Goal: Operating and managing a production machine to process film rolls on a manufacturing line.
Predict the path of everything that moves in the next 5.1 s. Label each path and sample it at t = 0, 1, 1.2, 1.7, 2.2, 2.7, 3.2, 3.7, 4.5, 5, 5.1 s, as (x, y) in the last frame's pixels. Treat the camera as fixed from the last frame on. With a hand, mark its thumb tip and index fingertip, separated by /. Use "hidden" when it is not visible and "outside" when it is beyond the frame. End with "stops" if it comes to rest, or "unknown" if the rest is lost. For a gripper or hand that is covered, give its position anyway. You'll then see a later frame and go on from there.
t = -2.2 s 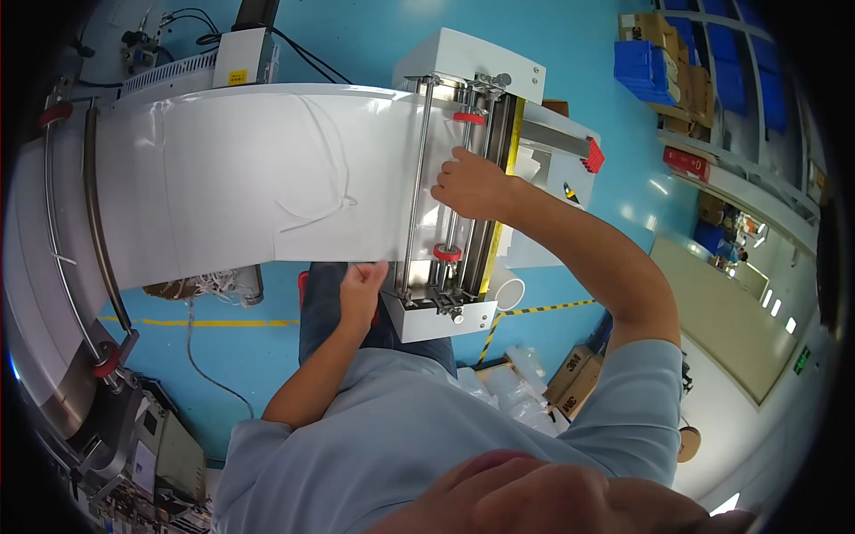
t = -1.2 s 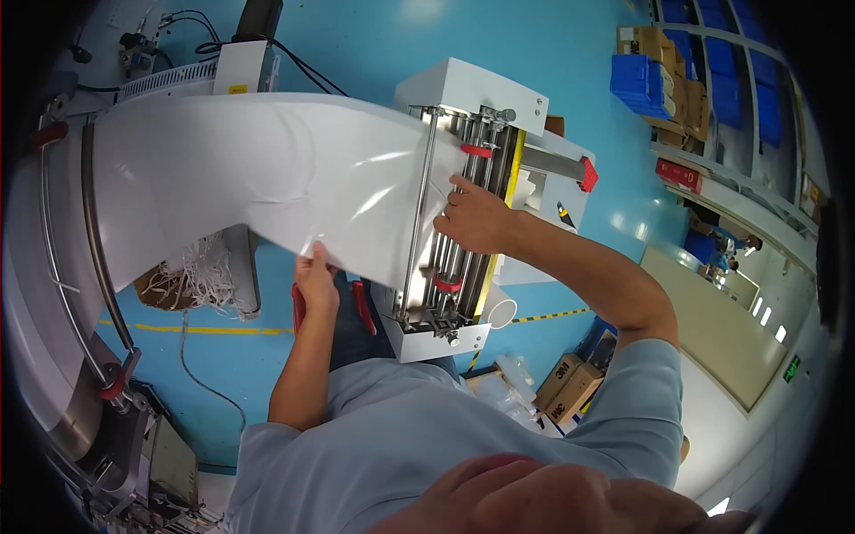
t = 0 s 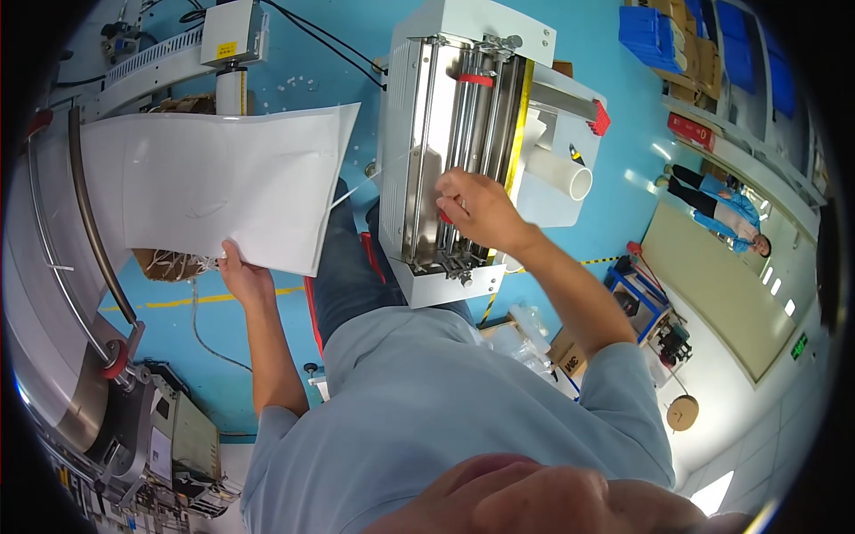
wide white film sheet: (220, 184) (215, 193) (232, 191) (235, 165) (218, 157) (212, 147) (204, 158) (196, 164) (179, 199) (156, 210) (155, 210)
thin white trim strip: (367, 180) hidden hidden hidden hidden hidden (470, 232) (471, 259) (509, 276) (514, 271) (514, 270)
left hand: (225, 240)/(231, 232) (254, 277)/(255, 252) (277, 279)/(287, 263) (407, 176)/(420, 111) (403, 182)/(452, 157) (433, 200)/(447, 171) (411, 214)/(460, 211) (411, 232)/(468, 243) (486, 345)/(491, 296) (481, 354)/(495, 306) (481, 356)/(497, 305)
right hand: (446, 199)/(448, 187) (412, 187)/(380, 169) (378, 211)/(393, 173) (417, 242)/(432, 203) (437, 264)/(458, 233) (453, 276)/(490, 245) (465, 284)/(502, 271) (474, 296)/(515, 290) (493, 307)/(528, 293) (494, 308)/(529, 285) (494, 306)/(529, 284)

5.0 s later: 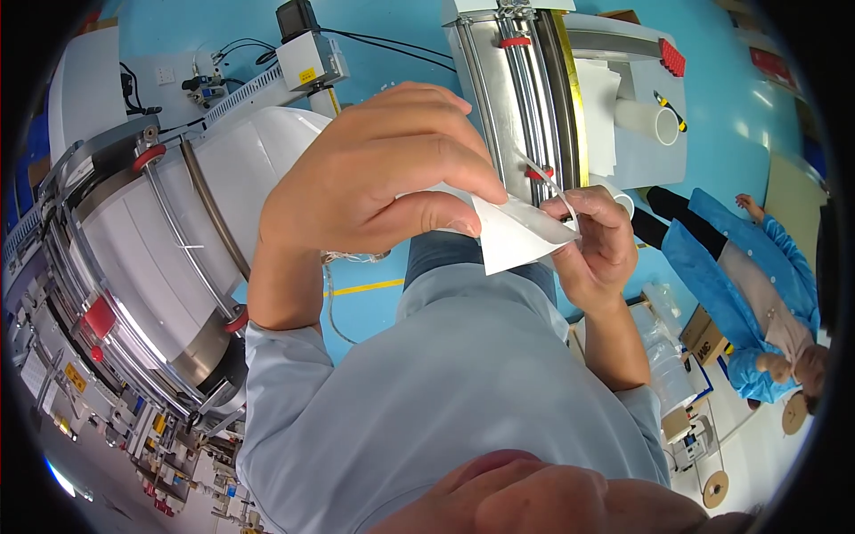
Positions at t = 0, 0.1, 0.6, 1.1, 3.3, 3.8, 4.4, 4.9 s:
wide white film sheet: (251, 163) (251, 163) (274, 147) (390, 159) (398, 133) (373, 128) (377, 181) (387, 210)
thin white trim strip: (558, 191) (559, 190) (570, 166) (579, 147) (682, 208) (631, 176) (581, 256) (565, 270)
left hand: (479, 237)/(484, 192) (478, 238)/(486, 191) (509, 171)/(504, 143) (530, 86)/(486, 80) outside outside outside outside/(370, 0)
right hand: (552, 233)/(570, 200) (552, 232)/(571, 199) (540, 212)/(555, 180) (585, 173)/(585, 156) (651, 234)/(646, 226) (624, 212)/(617, 189) (565, 275)/(560, 239) (554, 279)/(548, 263)

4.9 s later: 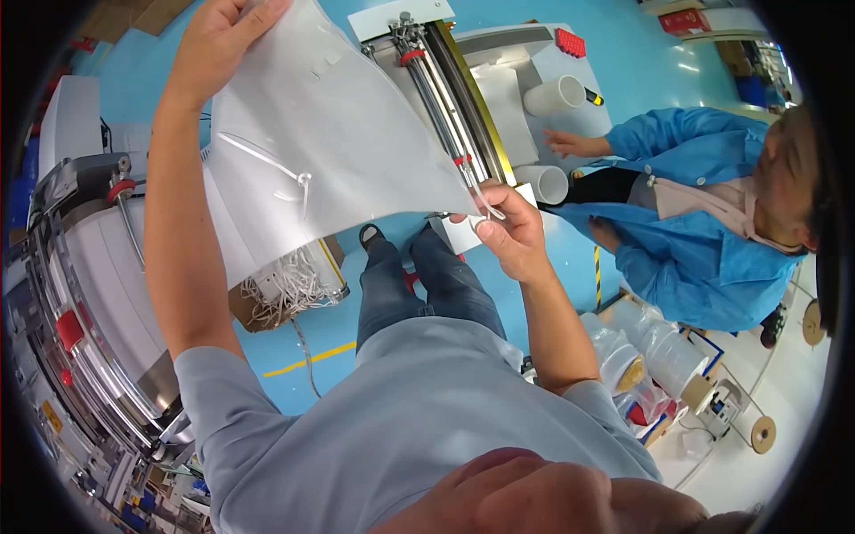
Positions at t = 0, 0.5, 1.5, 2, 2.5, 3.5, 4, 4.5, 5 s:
wide white film sheet: (294, 160) (296, 166) (285, 193) (284, 202) (281, 220) (274, 224) (273, 228) (299, 211) (294, 214)
thin white trim strip: (492, 208) (493, 200) (525, 191) (476, 209) (501, 218) (467, 226) (598, 186) (497, 235) (628, 338)
left hand: outside/(274, 13) (310, 22)/(294, 4) (405, 226)/(400, 221) (379, 216)/(386, 225) (387, 227)/(393, 240) (393, 240)/(398, 252) (391, 243)/(396, 252) (390, 250)/(398, 239) (443, 270)/(446, 259)
right hand: (483, 220)/(473, 208) (473, 214)/(465, 210) (496, 211)/(487, 190) (459, 222)/(465, 194) (481, 199)/(487, 188) (468, 214)/(465, 208) (593, 200)/(585, 134) (474, 227)/(483, 178) (660, 312)/(630, 322)

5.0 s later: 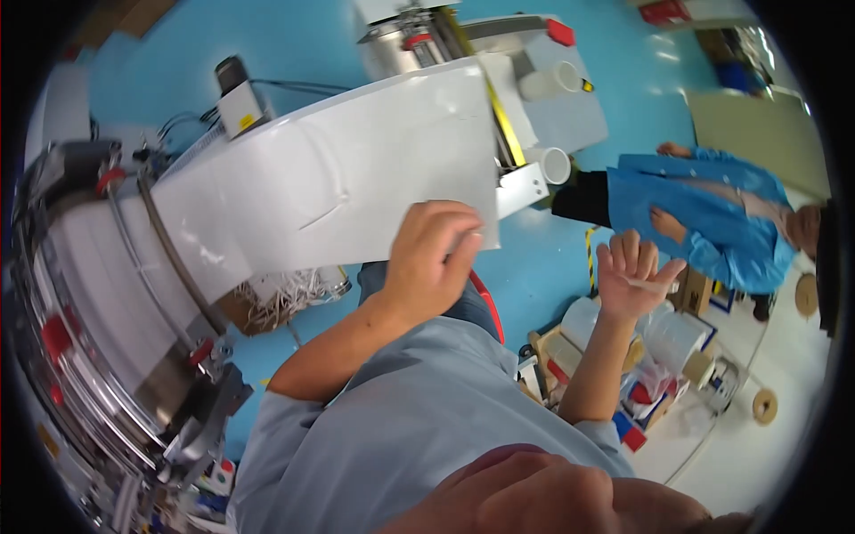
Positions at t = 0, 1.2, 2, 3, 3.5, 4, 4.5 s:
wide white film sheet: (310, 187) (311, 189) (292, 184) (287, 194) (314, 216) (303, 197) (293, 188)
thin white trim strip: (644, 284) (530, 208) (484, 238) hidden hidden (414, 256) (419, 259)
left hand: (469, 233)/(471, 221) (430, 247)/(446, 243) (357, 198)/(364, 191) (346, 221)/(366, 212) (358, 143)/(356, 142) (360, 95)/(345, 99) (318, 93)/(307, 101)
right hand: (669, 256)/(643, 270) (502, 205)/(495, 201) (482, 244)/(476, 236) (383, 200)/(384, 194) (415, 219)/(410, 218) (424, 247)/(418, 246) (428, 235)/(418, 243)

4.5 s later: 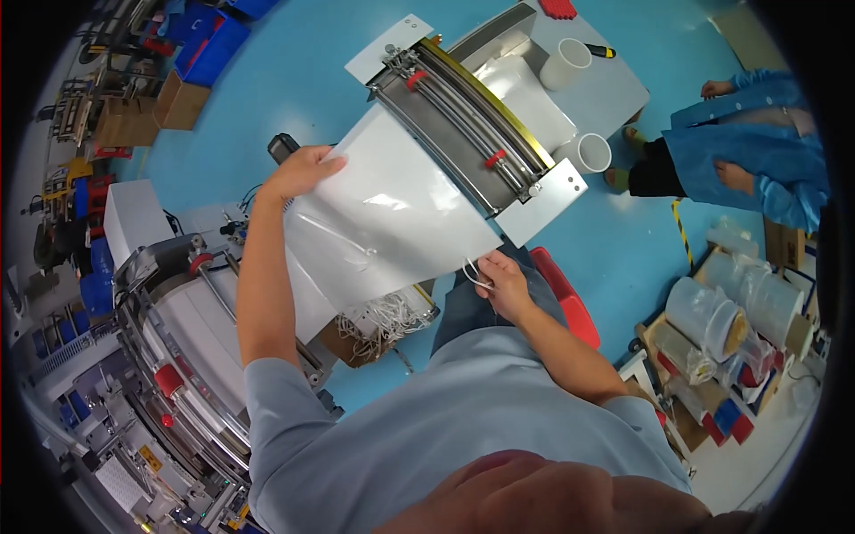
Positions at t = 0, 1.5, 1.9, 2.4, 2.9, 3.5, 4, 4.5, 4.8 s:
wide white film sheet: (345, 240) (351, 214) (354, 212) (341, 225) (344, 213) (351, 219) stops
thin white trim strip: (473, 276) (446, 237) (442, 233) (446, 232) (437, 236) (563, 266) (576, 204) hidden hidden
left hand: (340, 158)/(337, 164) (370, 128)/(355, 127) (368, 116)/(354, 114) (422, 242)/(436, 254) (405, 233)/(418, 228) (426, 223)/(429, 223) (404, 225)/(414, 229) (412, 234)/(420, 235) (416, 231)/(424, 230)
right hand: (476, 253)/(469, 262) (454, 219)/(452, 227) (448, 216)/(448, 225) (452, 213)/(452, 221) (455, 219)/(449, 221) (565, 250)/(561, 256) (591, 194)/(586, 191) (576, 148)/(569, 151) (574, 139)/(567, 142)

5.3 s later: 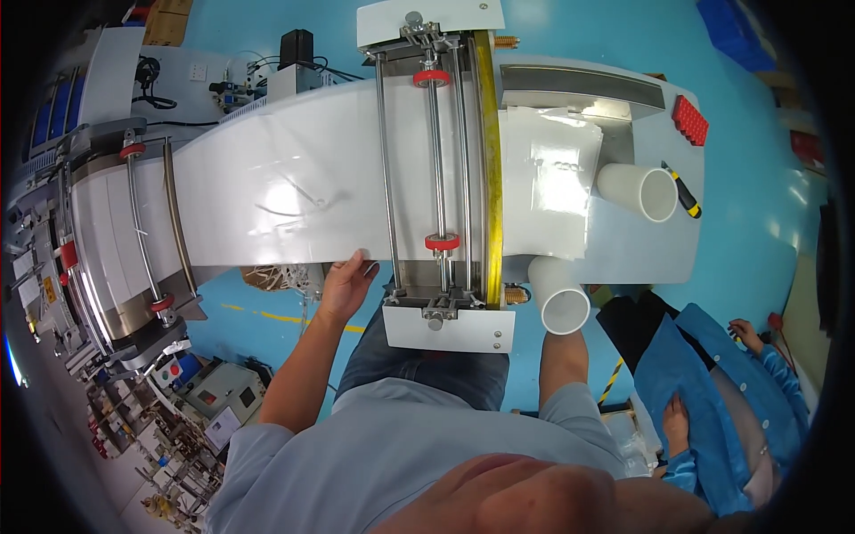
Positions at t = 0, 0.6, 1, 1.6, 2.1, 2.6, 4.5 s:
wide white film sheet: (287, 187) (267, 187) stops
thin white trim strip: hidden (533, 343) (386, 367) (299, 351) (279, 323) (285, 332) (242, 312)
left hand: (357, 253)/(363, 250) (377, 312)/(382, 310) (382, 358)/(392, 352) (296, 348)/(296, 346) (270, 314)/(276, 305) (276, 320)/(279, 311) (231, 321)/(237, 313)
right hand: (572, 276)/(565, 271) (541, 343)/(535, 338) (395, 365)/(386, 351) (302, 354)/(301, 342) (282, 330)/(280, 323) (292, 340)/(289, 332) (248, 318)/(250, 312)

